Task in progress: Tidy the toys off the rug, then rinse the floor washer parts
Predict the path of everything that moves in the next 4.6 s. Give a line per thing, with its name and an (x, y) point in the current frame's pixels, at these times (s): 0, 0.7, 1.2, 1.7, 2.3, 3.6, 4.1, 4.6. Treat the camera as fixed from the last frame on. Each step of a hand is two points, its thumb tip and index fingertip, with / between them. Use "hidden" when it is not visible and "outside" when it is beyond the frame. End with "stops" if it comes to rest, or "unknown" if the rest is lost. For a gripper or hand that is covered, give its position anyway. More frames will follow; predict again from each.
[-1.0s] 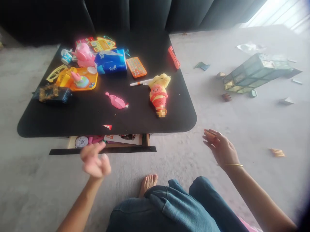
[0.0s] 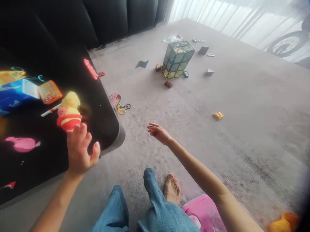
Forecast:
yellow cord loop: (120, 109) (120, 109) (125, 109) (125, 126) (124, 165) hidden hidden hidden
yellow toy banana bunch: (218, 116) (218, 116) (218, 116) (218, 116) (218, 116) (218, 116) (218, 116) (204, 118)
left hand: (98, 144)/(94, 138) (140, 126)/(139, 120) (135, 114)/(133, 111) (169, 127)/(165, 119) (83, 175)/(85, 170) unknown
right hand: (152, 126)/(150, 124) (163, 128)/(162, 126) (161, 133)/(161, 129) (153, 126)/(150, 127) (119, 165)/(114, 166) (174, 137)/(170, 132) (217, 119)/(225, 113) (208, 121)/(206, 119)

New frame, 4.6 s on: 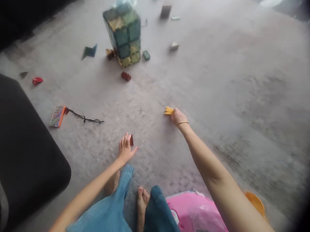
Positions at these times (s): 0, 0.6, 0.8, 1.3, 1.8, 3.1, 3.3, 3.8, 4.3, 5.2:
yellow toy banana bunch: (169, 111) (160, 113) (158, 115) (160, 96) (155, 81) stops
brown triangle tile: (131, 140) (110, 109) (110, 107) (112, 73) (119, 76) (114, 67) (112, 66) (116, 65) (115, 64) (113, 63)
dark green rectangular tile: (146, 55) (146, 55) (146, 55) (146, 55) (145, 53) (131, 59) stops
olive triangle tile: (174, 46) (174, 46) (174, 46) (174, 46) (174, 46) (174, 46) (174, 46) (163, 51) (143, 49) (113, 47)
left hand: (136, 147)/(132, 138) (113, 108)/(109, 104) (111, 106)/(108, 103) (114, 71)/(110, 65) (120, 74)/(120, 72) (118, 75)/(111, 65) (115, 70)/(110, 61) (115, 71)/(112, 63) (102, 67)/(99, 64) (114, 49)/(111, 41)
right hand: (173, 114)/(171, 112) (160, 130)/(166, 116) (164, 123)/(163, 111) (163, 103)/(162, 101) (145, 58)/(147, 52) (167, 58)/(175, 53) (170, 52)/(179, 47) (160, 55)/(162, 53) (95, 51)/(93, 51) (110, 81)/(105, 76)

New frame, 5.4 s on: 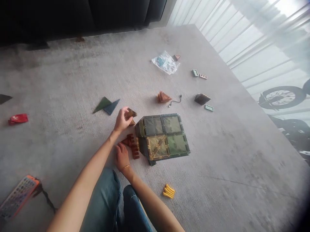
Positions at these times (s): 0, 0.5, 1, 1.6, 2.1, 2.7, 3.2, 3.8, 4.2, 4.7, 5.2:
olive triangle tile: (130, 114) (130, 120) stops
blue long triangle tile: (112, 107) (112, 107) (106, 108) (116, 120) (117, 137) (114, 147) hidden hidden hidden hidden hidden
green long triangle tile: (102, 104) (102, 104) (102, 104) (102, 104) (106, 111) (114, 143) (130, 175) (146, 159) (153, 162) stops
brown notched tile: (135, 151) (135, 151) (135, 151) (135, 151) (135, 151) (135, 151) (135, 151) (136, 154) (133, 170) (130, 159) hidden
left hand: (131, 118)/(129, 109) (117, 112)/(111, 102) (106, 113)/(98, 105) (105, 123)/(96, 114) (105, 121)/(103, 109) (110, 156)/(102, 142) (116, 159)/(114, 149) (137, 158)/(133, 139) (133, 173)/(131, 152) (127, 149)/(125, 140) (129, 145)/(131, 139)
right hand: (118, 156)/(114, 147) (120, 159)/(114, 149) (119, 158)/(114, 149) (115, 124)/(114, 126) (120, 138)/(119, 136) (114, 148)/(114, 144) (136, 179)/(135, 169) (144, 165)/(151, 155) (139, 170)/(140, 164) (129, 161)/(133, 153) (131, 164)/(131, 157)

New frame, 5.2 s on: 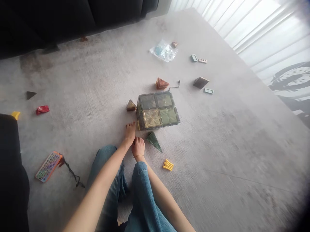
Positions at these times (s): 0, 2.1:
brown triangle tile: (132, 125) (143, 104)
left hand: (132, 128)/(134, 123) (143, 106)/(139, 95)
right hand: (134, 144)/(134, 138) (198, 74)/(197, 75)

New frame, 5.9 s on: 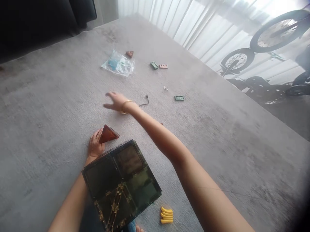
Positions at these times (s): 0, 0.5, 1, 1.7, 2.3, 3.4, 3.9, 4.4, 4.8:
brown triangle tile: hidden hidden (101, 140) (105, 146) (105, 146) hidden hidden hidden hidden
stack of red-brown triangle tiles: hidden (115, 132) (117, 139) (113, 139) stops
green window frame tile: (179, 98) (179, 98) (179, 98) (177, 102) (153, 122) (155, 62) (128, 51) (147, 61) (163, 70)
brown notched tile: (164, 66) (164, 66) (164, 66) (164, 66) (164, 66) (164, 66) (164, 66) (164, 71) (164, 76)
right hand: (105, 113)/(107, 102) (117, 133)/(118, 131) (154, 112)/(153, 103) (178, 104)/(176, 100) (153, 127)/(152, 121) (155, 68)/(157, 67) (128, 57)/(130, 55) unknown

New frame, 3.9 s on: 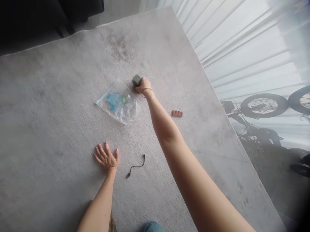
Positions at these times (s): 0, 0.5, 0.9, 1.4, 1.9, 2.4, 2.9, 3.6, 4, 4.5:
green window frame tile: (137, 81) (159, 104) (175, 121) outside hidden hidden hidden outside outside outside
brown notched tile: (177, 113) (175, 120) (173, 124) hidden hidden hidden hidden hidden hidden hidden
brown triangle tile: (136, 85) hidden hidden hidden outside hidden hidden hidden hidden hidden

